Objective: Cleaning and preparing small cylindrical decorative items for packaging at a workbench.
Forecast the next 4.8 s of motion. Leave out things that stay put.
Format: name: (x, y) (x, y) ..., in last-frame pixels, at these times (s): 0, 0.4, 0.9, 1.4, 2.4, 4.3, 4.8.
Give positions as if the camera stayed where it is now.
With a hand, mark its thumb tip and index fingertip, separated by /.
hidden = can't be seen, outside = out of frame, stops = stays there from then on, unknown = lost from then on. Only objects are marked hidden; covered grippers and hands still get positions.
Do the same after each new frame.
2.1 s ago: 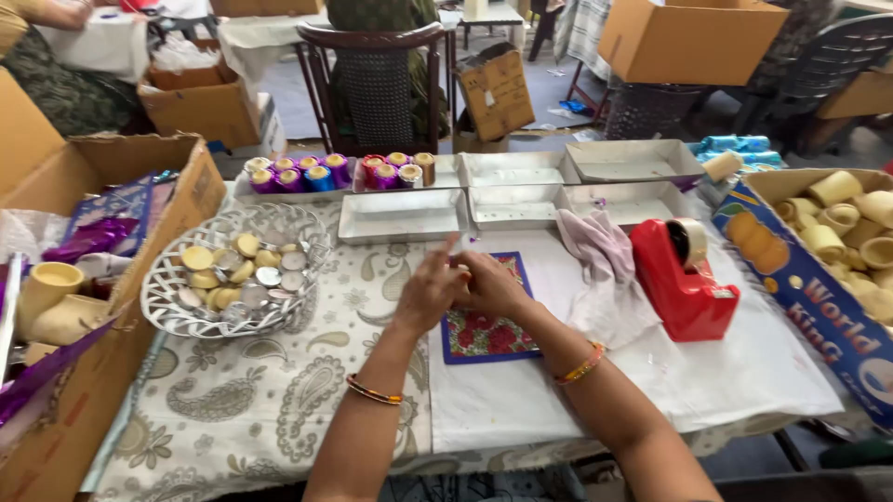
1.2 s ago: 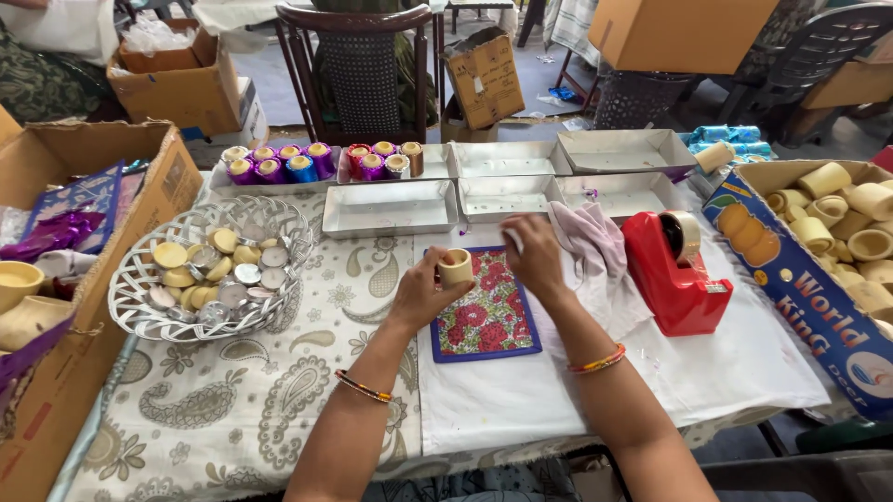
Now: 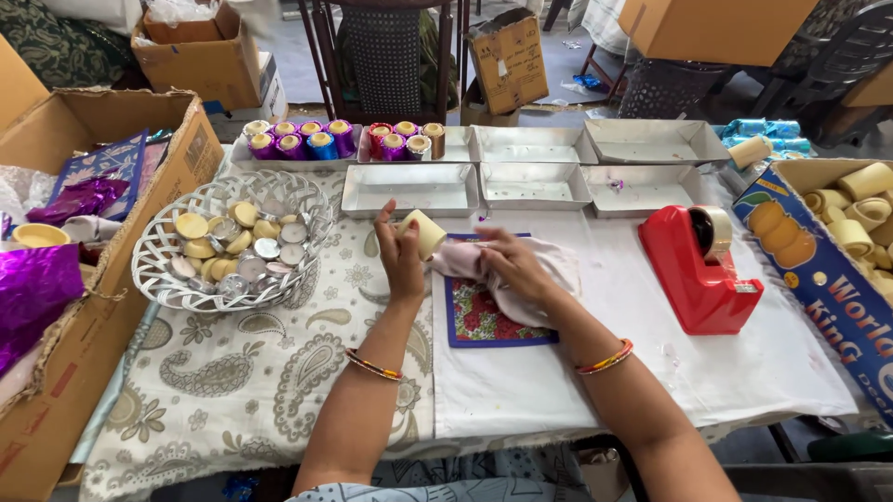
small cream cylindrical cup: (423, 233) (470, 244) (447, 227) (455, 230) (471, 236) hidden hidden
pale pink cloth: (513, 276) (525, 273) (537, 265) (508, 263) (503, 287) (506, 307) (493, 293)
left hand: (417, 228)/(399, 202) (466, 237)/(443, 209) (453, 225)/(409, 197) (461, 232)/(456, 229) (479, 244)/(478, 246) outside (471, 237)/(466, 246)
right hand: (480, 250)/(471, 263) (493, 248)/(487, 221) (480, 263)/(475, 242) (468, 248)/(460, 219) (495, 218)/(480, 213) (473, 258)/(485, 232) (491, 227)/(498, 226)

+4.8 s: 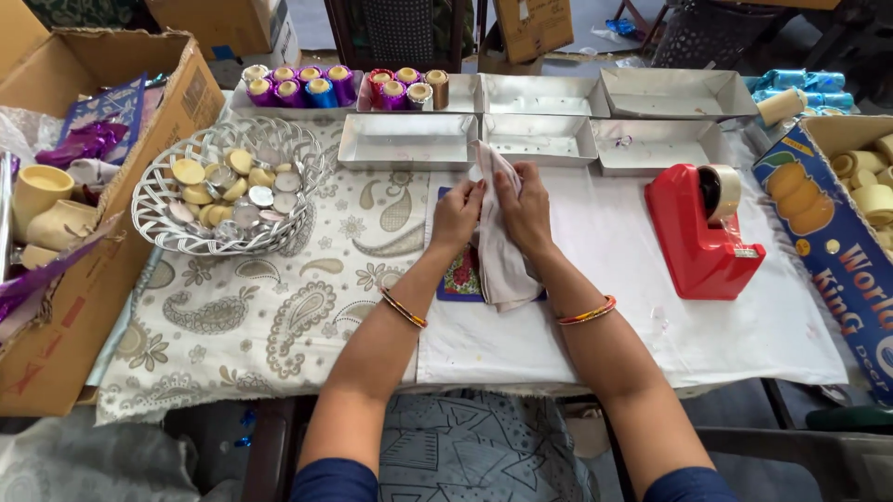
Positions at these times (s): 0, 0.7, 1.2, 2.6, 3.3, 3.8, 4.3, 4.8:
right hand: (504, 170)/(512, 170) (503, 174)/(499, 175) (480, 198)/(489, 174) (502, 182)/(502, 171) (484, 197)/(490, 176) (485, 199)/(493, 168) (476, 210)/(482, 167) (477, 212)/(486, 165)

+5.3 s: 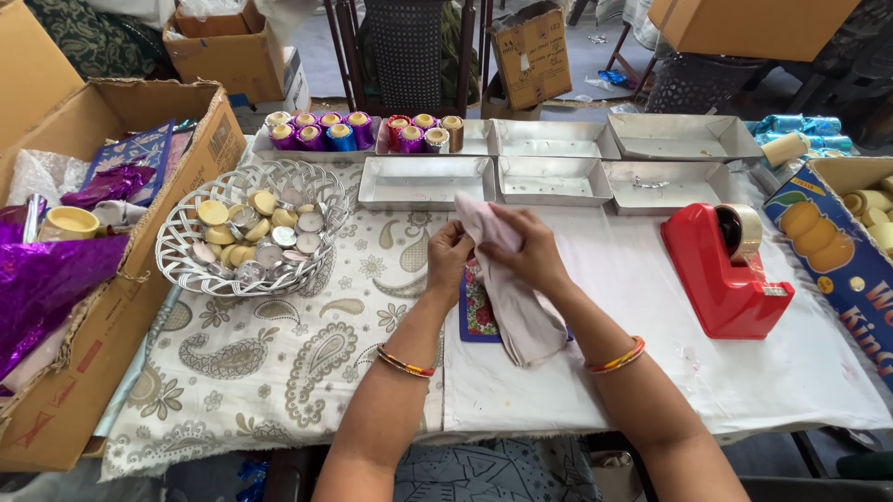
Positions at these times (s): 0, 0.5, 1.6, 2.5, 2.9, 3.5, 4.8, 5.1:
small cream cylindrical cup: hidden (476, 222) (509, 242) (503, 236) (500, 233) hidden hidden hidden
pale pink cloth: (516, 289) (521, 282) (520, 283) (507, 271) (515, 273) (513, 275) (498, 280) (499, 272)
left hand: (475, 229)/(479, 227) (480, 227)/(480, 227) (525, 257)/(480, 197) (474, 225)/(489, 237) (509, 236)/(494, 221) (490, 223)/(481, 230) (474, 221)/(472, 223) (469, 229)/(482, 235)
right hand: (481, 248)/(488, 208) (495, 233)/(491, 214) (523, 208)/(507, 211) (486, 249)/(492, 219) (523, 208)/(502, 206) (505, 222)/(496, 215) (488, 233)/(497, 232) (476, 262)/(485, 232)

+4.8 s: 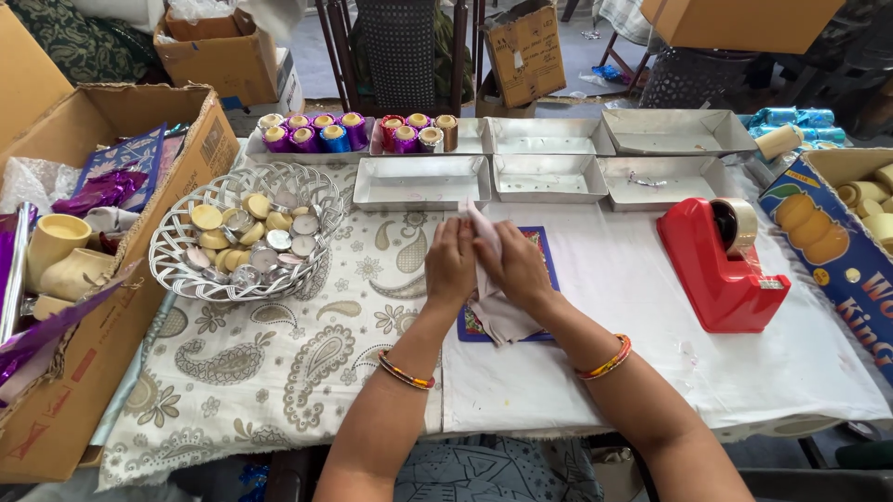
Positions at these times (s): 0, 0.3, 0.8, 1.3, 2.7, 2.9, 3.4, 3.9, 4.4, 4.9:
pale pink cloth: (495, 282) (496, 274) (488, 270) (492, 282) (498, 271) (480, 273) (506, 276) (507, 237) (496, 250) (496, 257)
left hand: (469, 224)/(467, 225) (465, 231)/(479, 237) (452, 229)/(467, 227) (458, 224)/(458, 218) (484, 225)/(476, 241) (464, 222)/(468, 241) (518, 253)/(500, 238) (515, 256)/(468, 192) (494, 246)/(474, 218) (487, 252)/(472, 213)
right hand: (485, 235)/(493, 234) (472, 265)/(481, 235) (464, 270)/(466, 237) (481, 239)/(489, 237) (517, 207)/(499, 200) (471, 252)/(467, 223) (516, 211)/(489, 213) (518, 220)/(513, 221) (504, 215)/(485, 208) (478, 241)/(478, 219)

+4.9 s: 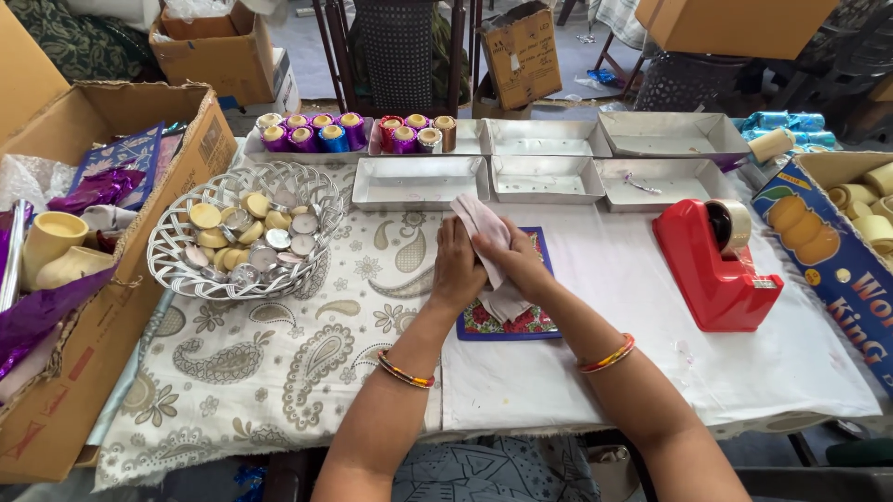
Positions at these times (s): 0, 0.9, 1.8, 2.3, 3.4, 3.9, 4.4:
small cream cylindrical cup: hidden hidden hidden (476, 233) (467, 232) (457, 224) (489, 247)
pale pink cloth: (493, 258) (468, 238) (467, 253) (497, 260) (495, 268) (492, 267) (502, 272)
left hand: (484, 253)/(469, 215) (458, 224)/(465, 205) (456, 226)/(469, 225) (489, 241)/(469, 224) (474, 231)/(459, 219) (459, 223)/(461, 209) (495, 255)/(487, 221)
right hand: (475, 242)/(475, 220) (466, 252)/(475, 211) (464, 260)/(454, 234) (510, 215)/(498, 211) (489, 230)/(484, 224) (479, 238)/(480, 220) (504, 217)/(493, 210)

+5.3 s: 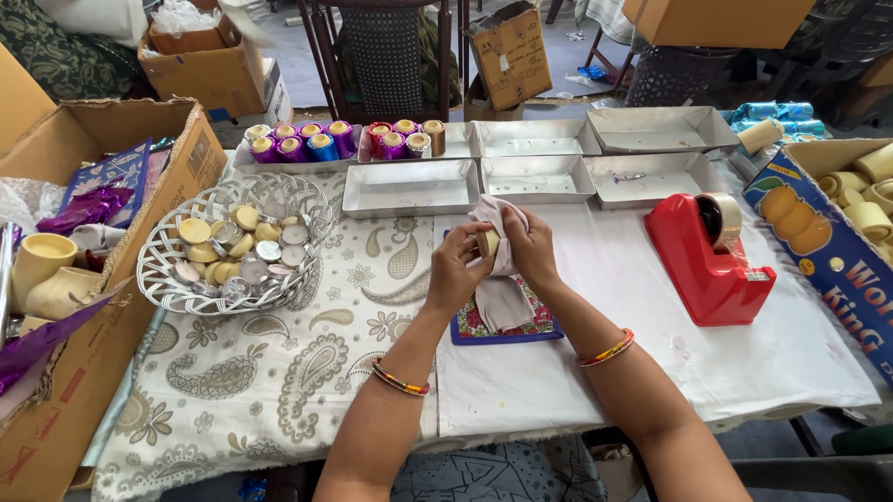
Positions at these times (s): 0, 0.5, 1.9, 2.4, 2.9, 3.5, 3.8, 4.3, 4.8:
small cream cylindrical cup: (488, 244) hidden hidden hidden hidden (478, 240) (475, 244) (471, 249) (477, 255)
pale pink cloth: (502, 269) (487, 272) (486, 279) (483, 279) (483, 283) (494, 271) (487, 273) (492, 269) (496, 278)
left hand: (496, 254)/(488, 225) (464, 229)/(471, 236) (449, 416)/(458, 404) unknown
right hand: (508, 212)/(494, 206) (470, 246)/(478, 217) (468, 255)/(476, 228) (466, 259)/(471, 227) (462, 262)/(467, 230) (492, 220)/(493, 213) (470, 248)/(477, 220) (484, 231)/(488, 222) (480, 233)/(475, 230)

